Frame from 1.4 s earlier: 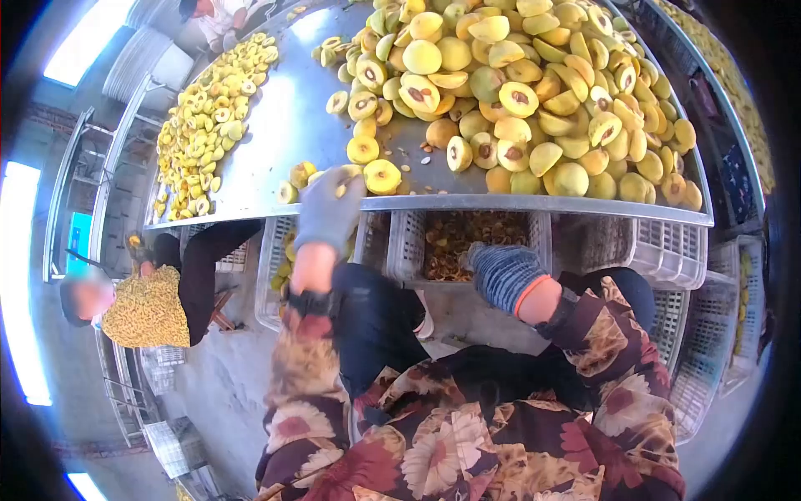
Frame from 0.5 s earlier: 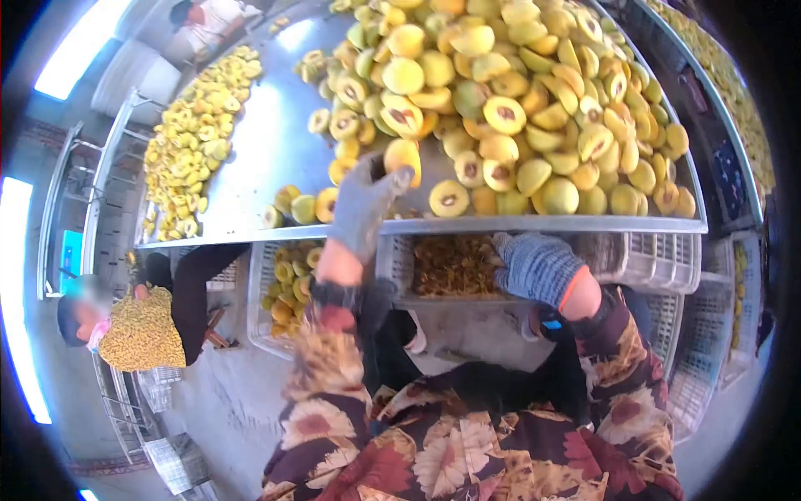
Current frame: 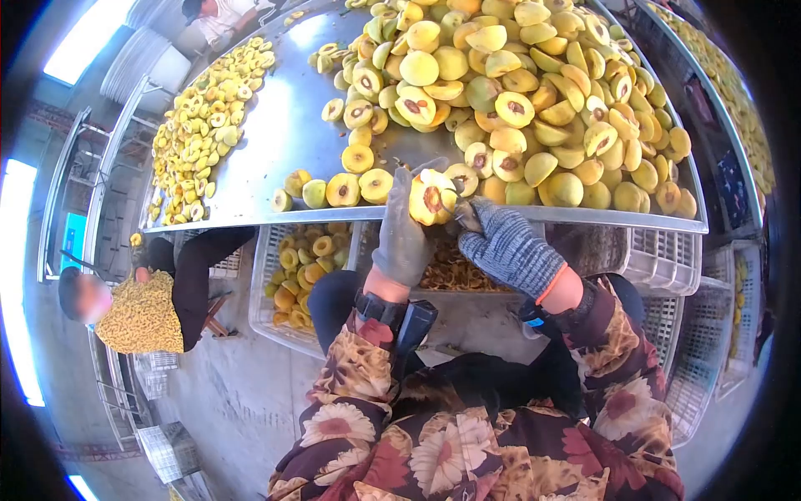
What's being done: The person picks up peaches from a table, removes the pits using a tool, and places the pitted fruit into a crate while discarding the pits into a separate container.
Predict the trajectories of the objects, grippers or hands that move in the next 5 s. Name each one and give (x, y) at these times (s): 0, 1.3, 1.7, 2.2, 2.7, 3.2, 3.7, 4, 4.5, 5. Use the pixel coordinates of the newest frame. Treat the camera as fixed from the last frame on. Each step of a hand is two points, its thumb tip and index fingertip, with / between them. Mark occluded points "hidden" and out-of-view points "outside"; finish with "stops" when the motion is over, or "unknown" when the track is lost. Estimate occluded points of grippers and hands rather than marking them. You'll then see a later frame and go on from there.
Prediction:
metal pitting tool: (458, 210) (450, 195) (468, 174) (443, 214) (438, 227) (438, 235) (439, 246) (432, 246) (448, 242) hidden
orange-yellow peach half: (432, 197) (419, 194) (424, 211) (420, 207) (418, 213) (423, 213) (429, 218) (427, 218) (433, 215) (413, 228)
left hand: (404, 174)/(444, 167) (426, 198)/(420, 165) (418, 202)/(430, 182) (394, 185)/(427, 174) (414, 203)/(402, 189) (379, 190)/(423, 190) (402, 179)/(440, 201) (391, 181)/(432, 196) (386, 180)/(441, 194) (363, 191)/(409, 197)
right hand: (459, 238)/(472, 211) (437, 224)/(440, 221) (456, 200)/(462, 175) (442, 237)/(455, 220) (437, 252)/(447, 233) (433, 267)/(437, 253) (437, 272)/(442, 273) (446, 272)/(436, 284) (451, 274)/(445, 259) (477, 253)/(473, 237)

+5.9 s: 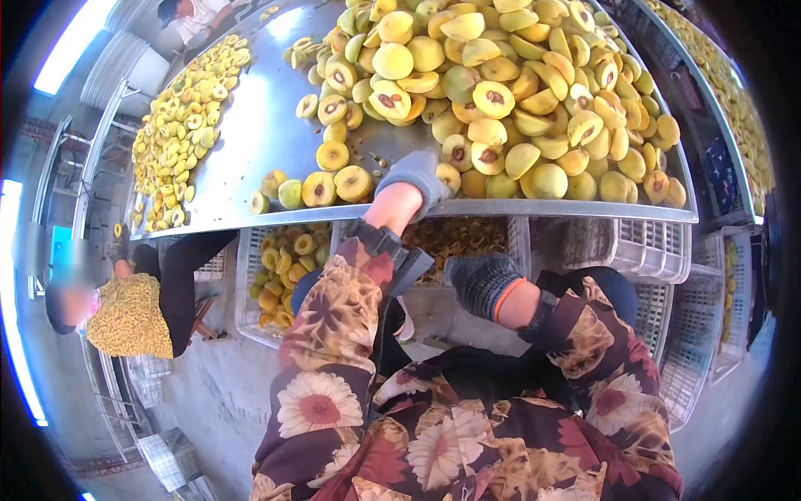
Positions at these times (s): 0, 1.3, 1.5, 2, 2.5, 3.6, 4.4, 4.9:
metal pitting tool: hidden (446, 332) (464, 331) (439, 302) (418, 295) (416, 307) (412, 314) (420, 310)
pale greenish-yellow peach half: (446, 179) (356, 291) (333, 285) (395, 289) (393, 292) (389, 306) (387, 309) (391, 313)
left hand: (446, 186)/(431, 161) (338, 262)/(375, 260) (310, 273)/(344, 257) (384, 255)/(415, 253) (379, 256)/(414, 257) (376, 260)/(410, 273) (379, 261)/(408, 272) (381, 256)/(418, 279)
right hand: (459, 280)/(461, 275) (447, 352)/(462, 328) (464, 352)/(480, 332) (436, 325)/(455, 292) (412, 313)/(430, 291) (409, 328)/(419, 319) (406, 343)/(408, 329) (418, 332)/(429, 318)

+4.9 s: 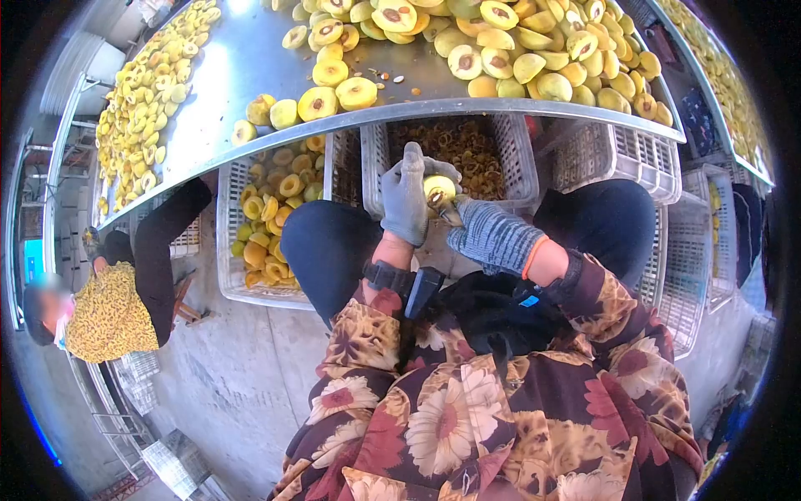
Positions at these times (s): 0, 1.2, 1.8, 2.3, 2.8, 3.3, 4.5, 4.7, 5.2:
metal pitting tool: (448, 212) (476, 181) (491, 181) (489, 184) (484, 74) (493, 112) (522, 111) (516, 93) (472, 155)
pale greenish-yellow peach half: (438, 192) (376, 179) hidden hidden (293, 81) stops
golden peach half: (329, 54) (329, 54) (329, 54) (358, 55) (405, 60) (386, 120) hidden hidden hidden
yellow peach half: (327, 31) (327, 31) (327, 31) (327, 31) (327, 31) (327, 31) (408, 28) (471, 102) (441, 129)
left hand: (408, 144)/(447, 171) (378, 162)/(372, 139) (312, 61)/(294, 68) (340, 53)/(313, 50) (389, 68)/(388, 52) (380, 122)/(379, 105) (422, 43)/(403, 34) (479, 105)/(472, 94) (468, 148)/(449, 112)
right hand: (450, 235)/(457, 222) (485, 196)/(490, 185) (491, 197)/(496, 181) (492, 200)/(497, 186) (463, 96)/(473, 90) (477, 123)/(477, 121) (514, 124)/(513, 114) (501, 103)/(499, 97) (472, 165)/(480, 152)

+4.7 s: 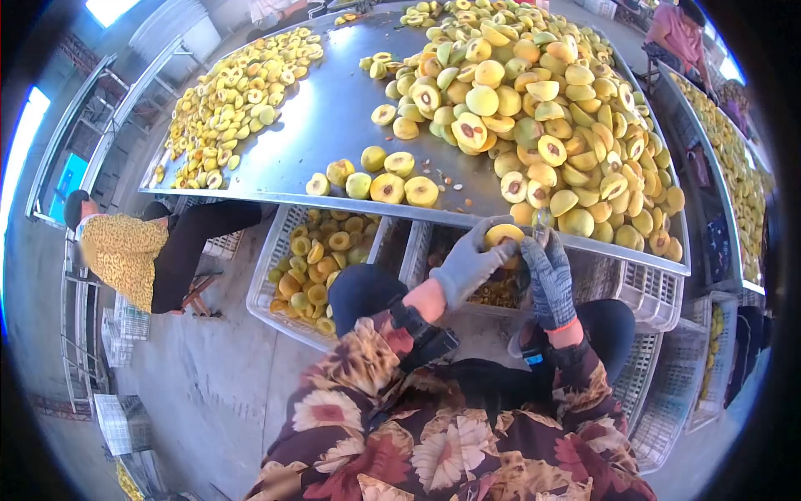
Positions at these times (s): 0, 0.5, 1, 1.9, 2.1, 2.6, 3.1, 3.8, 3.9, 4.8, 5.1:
metal pitting tool: (541, 233) (495, 274) (487, 271) (479, 283) (476, 287) (476, 291) (472, 288) (476, 288) (479, 282) (483, 300) (487, 298)
yellow peach half: (504, 237) (477, 255) (478, 265) (474, 268) (471, 269) (474, 273) (469, 269) (481, 271) (484, 263) hidden hidden
left hand: (510, 239)/(509, 226) (492, 270)/(487, 241) (483, 257)/(486, 240) (451, 247)/(481, 251) (451, 244)/(476, 249) (451, 243)/(479, 253) (434, 244)/(473, 252) (469, 230)/(492, 258) (464, 225)/(495, 247) (336, 151)/(329, 153) (371, 111)/(360, 106)
right hand: (527, 240)/(527, 233) (492, 282)/(502, 272) (478, 288)/(491, 273) (470, 300)/(473, 295) (467, 306)/(475, 292) (469, 315)/(472, 308) (475, 334)/(460, 320) (486, 315)/(475, 315) (490, 299)/(481, 302) (484, 311)/(493, 300) (484, 311)/(492, 303)

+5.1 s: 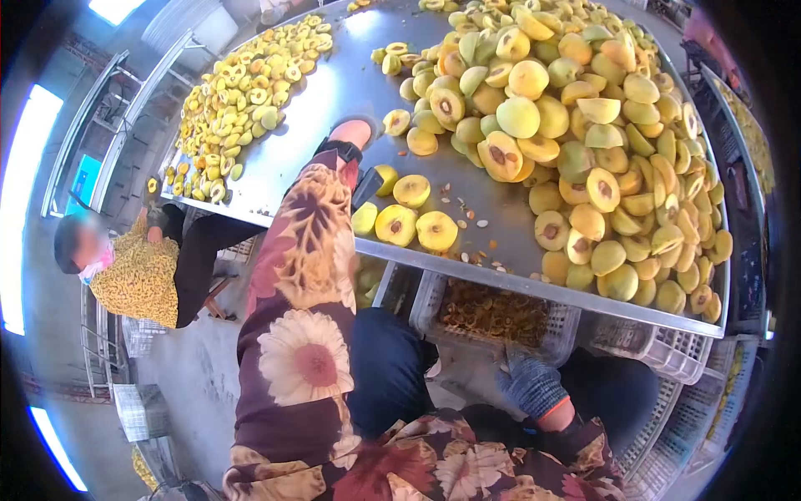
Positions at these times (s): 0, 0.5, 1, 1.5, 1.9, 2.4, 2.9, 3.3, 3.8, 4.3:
metal pitting tool: (503, 359) (505, 355) (507, 349) (494, 333) (483, 342) (472, 341) (464, 352) (465, 358) (486, 367) (512, 357)
pale yellow peach half: (422, 140) (431, 172) (452, 265) (471, 341) (470, 333) (464, 346) (460, 340) (464, 352) (477, 324) hidden
left hand: (378, 120)/(367, 114) (434, 146)/(419, 136) (424, 248)/(471, 225) (496, 338)/(491, 296) (446, 296)/(479, 287) (432, 293)/(485, 304) (430, 288)/(477, 303) (442, 294)/(484, 320) (441, 273)/(490, 277) (308, 251)/(306, 256)
right hand: (497, 377)/(508, 364) (486, 383)/(493, 371) (497, 363)/(512, 344) (475, 359)/(497, 328) (468, 365)/(479, 344) (457, 366)/(472, 341) (454, 376)/(458, 374) (458, 383)/(455, 378) (483, 397)/(474, 386) (508, 374)/(522, 353)

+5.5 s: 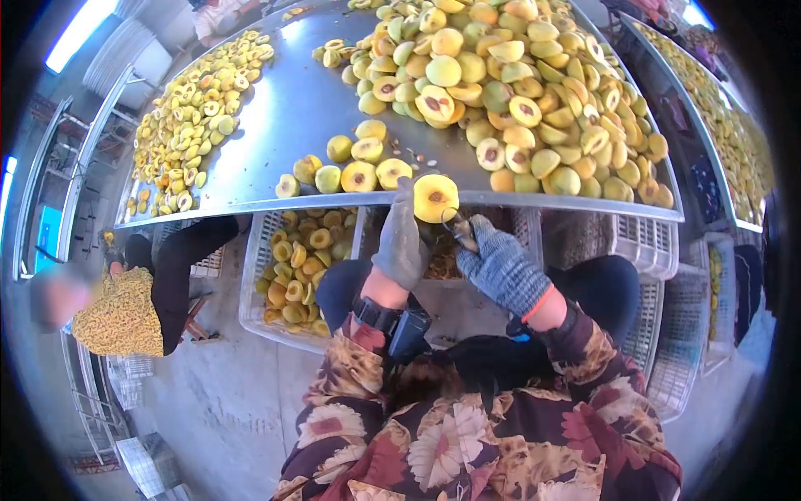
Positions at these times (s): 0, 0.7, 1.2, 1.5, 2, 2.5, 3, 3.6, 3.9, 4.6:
metal pitting tool: (459, 229) (466, 249) (462, 254) (470, 260) (510, 260) (499, 262) (496, 268) (462, 231) (448, 231) (439, 242)
yellow peach half: (436, 198) (451, 237) (453, 233) (464, 235) (424, 220) hidden hidden hidden hidden hidden
yellow-green peach half: (370, 130) (370, 130) (370, 130) (370, 130) (370, 130) (370, 130) (395, 107) (432, 215) stops
left hand: (435, 200)/(443, 183) (440, 218)/(461, 214) (419, 205)/(459, 213) (437, 200)/(473, 218) (412, 216)/(415, 193) (373, 133)/(356, 127) (390, 93)/(401, 94) (439, 208)/(444, 194) (440, 213)/(442, 200) (396, 186)/(434, 196)
right hand: (458, 253)/(470, 228) (463, 269)/(472, 243) (469, 271)/(462, 281) (479, 282)/(472, 290) (512, 273)/(514, 260) (503, 274)/(506, 262) (498, 277)/(502, 262) (460, 248)/(474, 225) (445, 249)/(459, 229) (431, 259)/(439, 250)

